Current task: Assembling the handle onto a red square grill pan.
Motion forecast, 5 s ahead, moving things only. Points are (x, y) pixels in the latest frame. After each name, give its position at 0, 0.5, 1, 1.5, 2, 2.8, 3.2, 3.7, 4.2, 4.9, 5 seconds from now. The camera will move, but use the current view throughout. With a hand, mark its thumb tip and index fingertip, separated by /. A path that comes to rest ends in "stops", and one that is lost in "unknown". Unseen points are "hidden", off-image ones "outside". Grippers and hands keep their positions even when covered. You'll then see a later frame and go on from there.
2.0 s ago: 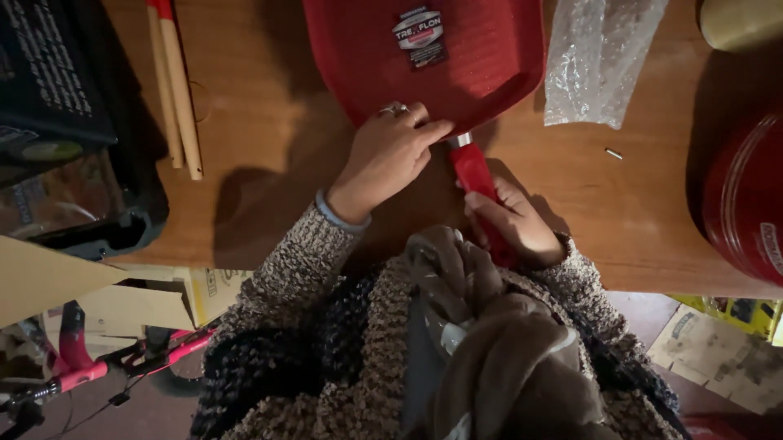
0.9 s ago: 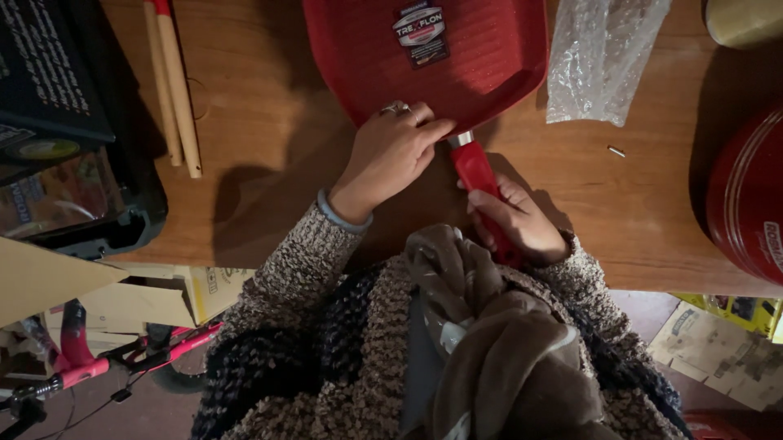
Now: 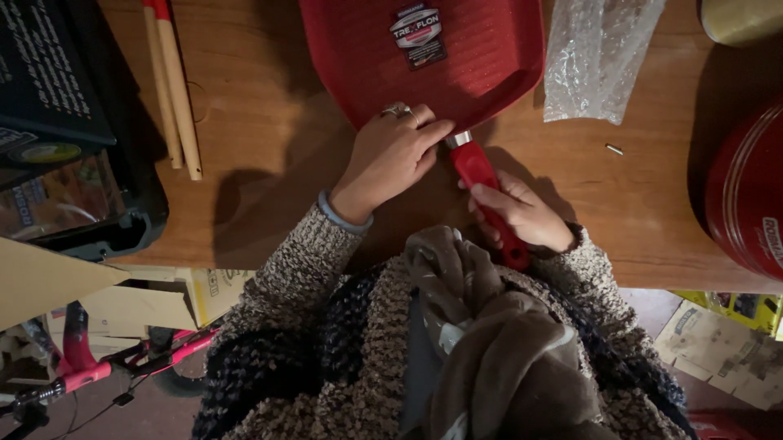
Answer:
red square grill pan: (423, 34) (422, 30) (425, 28) (419, 25) (413, 22) (412, 16) (413, 11) (412, 13) stops
red pan handle with metal collar: (487, 199) (490, 198) (496, 197) (499, 189) (500, 180) (499, 175) (500, 178) (501, 178) (497, 180) stops
left hand: (431, 147)/(449, 124) (438, 151)/(451, 121) (460, 189)/(452, 121) (456, 168)/(448, 122) (462, 159)/(453, 115) (461, 152)/(456, 111) (461, 149)/(460, 105) (463, 152)/(454, 113) stops
right hand: (478, 190)/(465, 187) (480, 181)/(465, 185) (486, 171)/(474, 179) (512, 135)/(471, 172) (529, 119)/(470, 149) (488, 154)/(473, 169) (482, 143)/(474, 163) (481, 141)/(472, 162) (478, 151)/(470, 165) (477, 148)/(469, 165) (483, 145)/(468, 156)

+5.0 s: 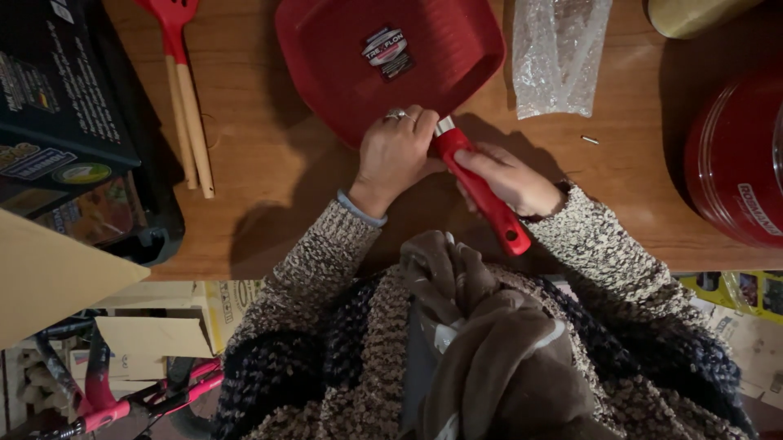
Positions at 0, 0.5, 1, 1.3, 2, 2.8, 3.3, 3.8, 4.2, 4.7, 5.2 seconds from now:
red square grill pan: (388, 51) (380, 43) (438, 108) (456, 122) (452, 96) (464, 98) (471, 125) (484, 158) (479, 178) (487, 207) (513, 220)
red pan handle with metal collar: (482, 186) (494, 171) outside outside outside outside outside outside outside outside outside
left hand: (444, 166)/(428, 126) (452, 143)/(412, 102) (483, 111)/(472, 74) (509, 79)/(500, 55) outside (518, 16)/outside (519, 48)/outside (538, 103)/outside (537, 138)/outside (555, 167)/(666, 53) (545, 174)/(626, 66)
right hand: (463, 152)/(452, 164) (493, 132)/(506, 84) (505, 132)/(592, 44) (544, 84)/(511, 47) outside outside (558, 8)/(525, 3) (568, 48)/(540, 52) (568, 79)/(543, 80) (578, 120)/(560, 117) (700, 108)/outside

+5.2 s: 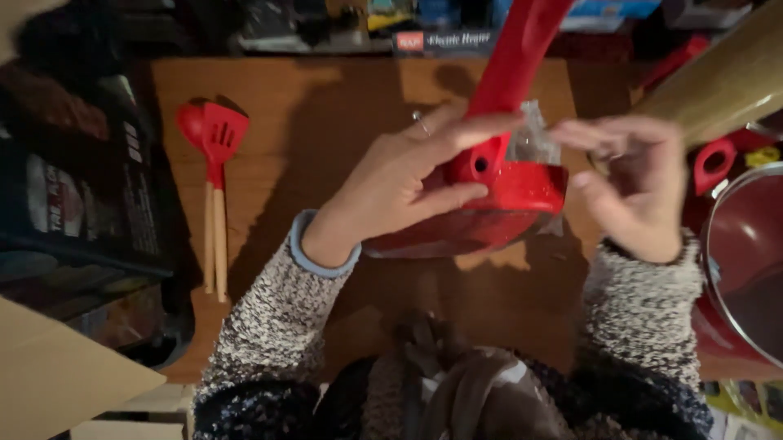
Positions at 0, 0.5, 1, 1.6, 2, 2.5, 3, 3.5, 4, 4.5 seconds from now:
red square grill pan: (467, 220) (478, 217) (463, 228) (449, 217) (438, 216) (438, 217) (439, 219) (440, 217) (445, 214) (445, 222)
red pan handle with metal collar: (515, 64) (510, 92) (538, 63) (534, 41) (520, 43) (518, 47) (519, 51) (512, 46) (518, 39) (512, 52)
small metal screw: hidden (561, 255) (568, 236) (501, 156) (481, 158) (482, 162) (482, 164) (481, 156) (480, 147) (474, 166)
left hand: (486, 199)/(501, 128) (488, 200)/(511, 135) (483, 207)/(509, 141) (482, 188)/(513, 110) (479, 191)/(506, 103) (480, 191)/(501, 111) (480, 191)/(499, 114) (481, 185)/(503, 109) (483, 180)/(510, 101) (478, 197)/(498, 123)
right hand: (578, 174)/(608, 126) (576, 251)/(579, 235) (575, 249)/(580, 235) (530, 170)/(528, 146) (521, 172)/(490, 143) (497, 176)/(489, 147) (501, 184)/(493, 160) (496, 177)/(491, 155) (515, 139)/(536, 119) (519, 177)/(529, 154)

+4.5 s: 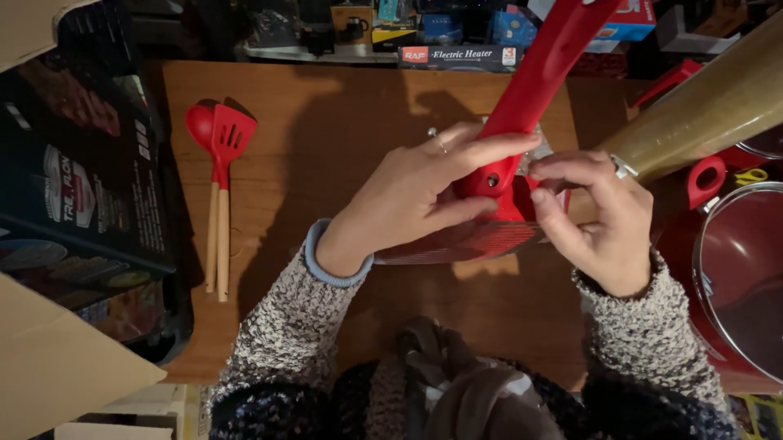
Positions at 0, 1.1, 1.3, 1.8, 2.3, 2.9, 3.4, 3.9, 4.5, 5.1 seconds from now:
red square grill pan: (462, 235) (465, 234) (468, 242) (462, 242) (458, 242) (463, 230) (458, 224) (454, 226) (465, 211) (466, 208)
red pan handle with metal collar: (538, 73) (537, 77) (564, 72) (571, 76) (558, 70) (531, 63) (528, 56) (520, 65) (524, 77) (520, 76)
small metal screw: (492, 181) (491, 179) (498, 190) (499, 189) (499, 189) (489, 170) (492, 158) (490, 155) (504, 148) (502, 144)
left hand: (494, 212)/(522, 141) (497, 209)/(520, 142) (499, 217)/(535, 148) (498, 220)/(540, 155) (495, 217)/(530, 145) (493, 201)/(527, 123) (491, 186)/(503, 121) (488, 185)/(457, 128) (455, 212)/(433, 147) (455, 210)/(431, 145)
right hand: (533, 194)/(544, 172) (546, 212)/(547, 194) (526, 219)/(524, 200) (517, 222)/(507, 198) (511, 205)/(512, 188) (533, 176)/(547, 160) (495, 126)/(536, 34) (502, 98)/(508, 63) (517, 89)/(522, 48) (507, 101)/(515, 48)

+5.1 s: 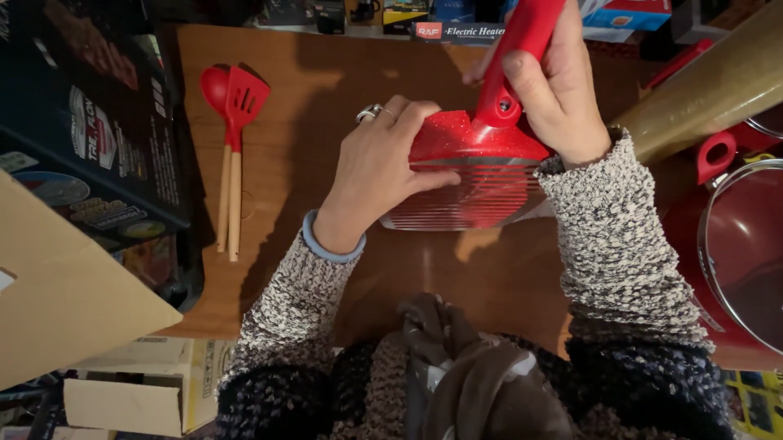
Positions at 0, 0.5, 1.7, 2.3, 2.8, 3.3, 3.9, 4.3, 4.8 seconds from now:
red square grill pan: (465, 175) (463, 178) (463, 182) (448, 187) (406, 177) (386, 198) (374, 205) stops
red pan handle with metal collar: (526, 31) (537, 35) (530, 42) (528, 67) (558, 192) (501, 274) (505, 299) (518, 290) (522, 288)
small metal screw: (504, 105) (507, 112) (507, 115) (497, 144) hidden hidden hidden hidden hidden
left hand: (454, 177)/(432, 108) (454, 178)/(434, 112) (454, 185)/(432, 116) (448, 200)/(421, 149) (417, 222)/(408, 196) (413, 261)/(417, 245) (395, 273)/(400, 261) (434, 290)/(431, 267) (461, 317)/(470, 295)
right hand: (511, 57)/(521, 0) (519, 67)/(532, 9) (517, 73)/(524, 19) (504, 116)/(500, 87) (500, 210)/(498, 192) (478, 276)/(483, 252) (485, 309)/(483, 280) (506, 303)/(502, 275) (535, 301)/(512, 276)

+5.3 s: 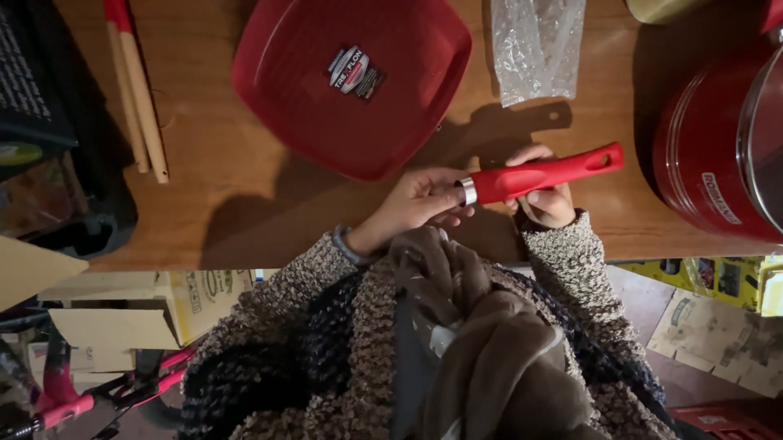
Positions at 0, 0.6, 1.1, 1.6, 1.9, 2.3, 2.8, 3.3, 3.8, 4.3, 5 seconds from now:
red pan handle with metal collar: (540, 175) (541, 205) (542, 208) (551, 193) (546, 168) (544, 160) (541, 161) (546, 162) (550, 161) (547, 155) (535, 91)
clear bubble wrap bag: (536, 37) (536, 37) (536, 37) (536, 37) (536, 37) (536, 37) outside outside outside outside outside
left hand: (457, 195)/(471, 178) (447, 185)/(461, 175) (448, 189)/(458, 181) (452, 192)/(470, 172) (451, 197)/(473, 177) (446, 170)/(468, 153) (439, 145)/(469, 131) (442, 140)/(469, 125) (443, 150)/(472, 130) (444, 161)/(468, 140) (448, 143)/(463, 104)
right hand: (534, 195)/(518, 159) (502, 212)/(498, 178) (499, 218)/(499, 182) (510, 213)/(507, 177) (530, 190)/(514, 156) (522, 179)/(517, 126) (519, 83)/(539, 24) (534, 73)/(535, 18) (528, 76)/(531, 26) (521, 92)/(521, 42) (576, 82)/(549, 59)

